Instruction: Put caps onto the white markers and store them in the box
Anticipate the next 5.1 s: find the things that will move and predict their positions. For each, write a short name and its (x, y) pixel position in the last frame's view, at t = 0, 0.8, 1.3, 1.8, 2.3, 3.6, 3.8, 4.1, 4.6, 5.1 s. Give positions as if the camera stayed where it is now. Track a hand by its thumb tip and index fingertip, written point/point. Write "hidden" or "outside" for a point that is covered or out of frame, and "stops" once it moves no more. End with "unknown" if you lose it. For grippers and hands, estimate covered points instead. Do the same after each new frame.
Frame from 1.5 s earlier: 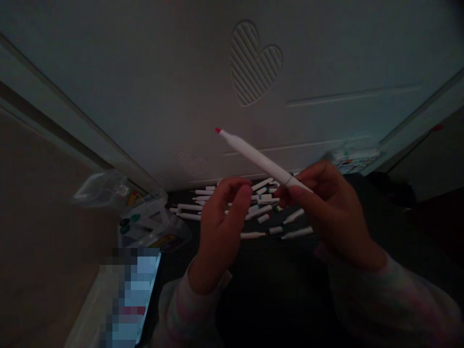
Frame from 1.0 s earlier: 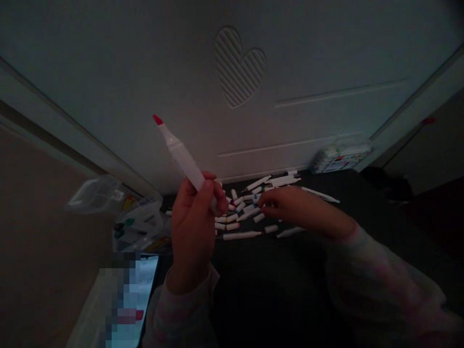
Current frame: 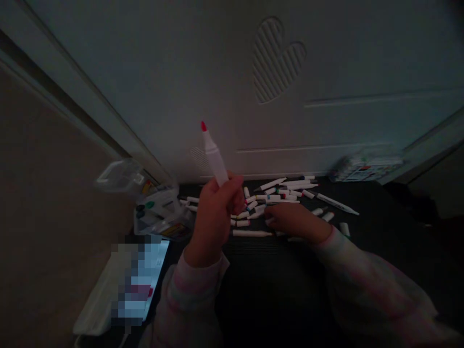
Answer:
white marker with red tip: (219, 170) (235, 240) (232, 236) stops
white cap with dark red end: hidden (270, 220) (277, 204) (292, 209) (292, 208) (346, 217) (314, 206) (302, 201) (319, 207) (324, 216)
left hand: (246, 179)/(236, 192) (256, 237)/(245, 251) (249, 233)/(239, 247) (248, 234)/(240, 247) (248, 233)/(240, 246) (247, 234)/(239, 246) (248, 233)/(240, 247) (248, 234)/(240, 246) stops
right hand: (272, 221)/(268, 220) (270, 221)/(268, 221) (275, 196)/(272, 199) (289, 199)/(279, 200) (293, 199)/(283, 199) (339, 201)/(329, 212) (316, 204)/(310, 203) (302, 202)/(302, 198) (332, 234)/(324, 202) (326, 259)/(329, 214)

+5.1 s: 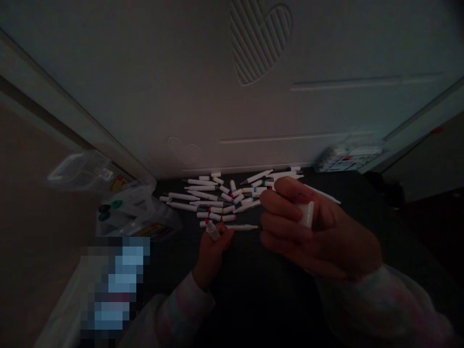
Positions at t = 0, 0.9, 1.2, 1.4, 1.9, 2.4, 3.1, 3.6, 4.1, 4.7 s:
right hand: (308, 261)/(312, 208) (312, 262)/(317, 214) (309, 266)/(315, 214) (308, 266)/(316, 214) (304, 261)/(316, 214) (301, 262)/(315, 215) (293, 246)/(312, 212) (253, 213)/(247, 216) (252, 215)/(241, 214) (247, 217)/(238, 215)

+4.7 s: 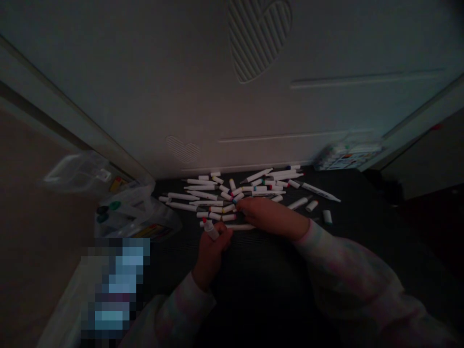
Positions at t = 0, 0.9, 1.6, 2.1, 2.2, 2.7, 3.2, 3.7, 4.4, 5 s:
white marker with red tip: (212, 230) (187, 220) (189, 221) stops
white cap with pink end: (230, 217) (230, 217) (228, 221) (242, 193) (248, 191) (272, 203) (323, 211) (322, 216) (315, 216) (231, 220)
left hand: (231, 229)/(224, 242) (211, 216)/(206, 227) (214, 219)/(209, 230) stops
right hand: (247, 217)/(238, 214) (233, 217)/(233, 215) (233, 222)/(232, 221) (244, 197)/(241, 198) (251, 193)/(249, 197) (273, 200)/(263, 205) (315, 198)/(318, 226) (327, 211)/(313, 225) (326, 223)/(299, 220) (236, 223)/(235, 222)

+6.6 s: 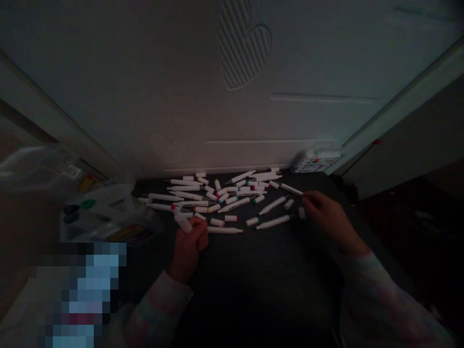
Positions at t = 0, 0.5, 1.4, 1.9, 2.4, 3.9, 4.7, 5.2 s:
right hand: (303, 199)/(299, 198) (288, 202)/(291, 200) (293, 201)/(294, 195) (294, 205)/(292, 199) (292, 207)/(289, 203) (287, 207)/(285, 207) (253, 173)/(250, 171) (233, 188)/(233, 181)

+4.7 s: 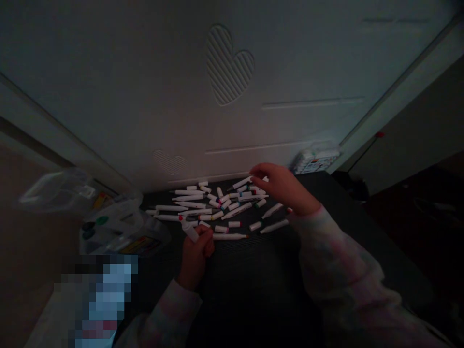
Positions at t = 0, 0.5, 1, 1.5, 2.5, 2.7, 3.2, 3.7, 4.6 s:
white cap with yellow end: hidden hidden (234, 189) (246, 185) (249, 206) (244, 214) (245, 216) (251, 219) (251, 219)
right hand: (252, 180)/(249, 177) (234, 195)/(235, 188) (233, 192)/(235, 188) (244, 200)/(242, 194) (253, 211)/(242, 211) (246, 218)/(240, 219) (246, 219)/(243, 220) (263, 189)/(260, 190) (254, 193)/(254, 190)

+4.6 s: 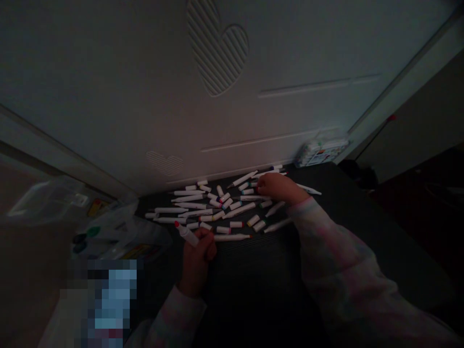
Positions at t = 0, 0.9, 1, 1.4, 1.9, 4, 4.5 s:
white cap with bright red end: (260, 189) (268, 202) (268, 201) (261, 195) (265, 179) (265, 173) (263, 170)
right hand: (256, 190)/(256, 187) (268, 215)/(264, 204) (267, 213)/(264, 201) (262, 205)/(258, 198) (265, 185)/(261, 183) (265, 174)/(265, 170) (264, 177)/(263, 174)

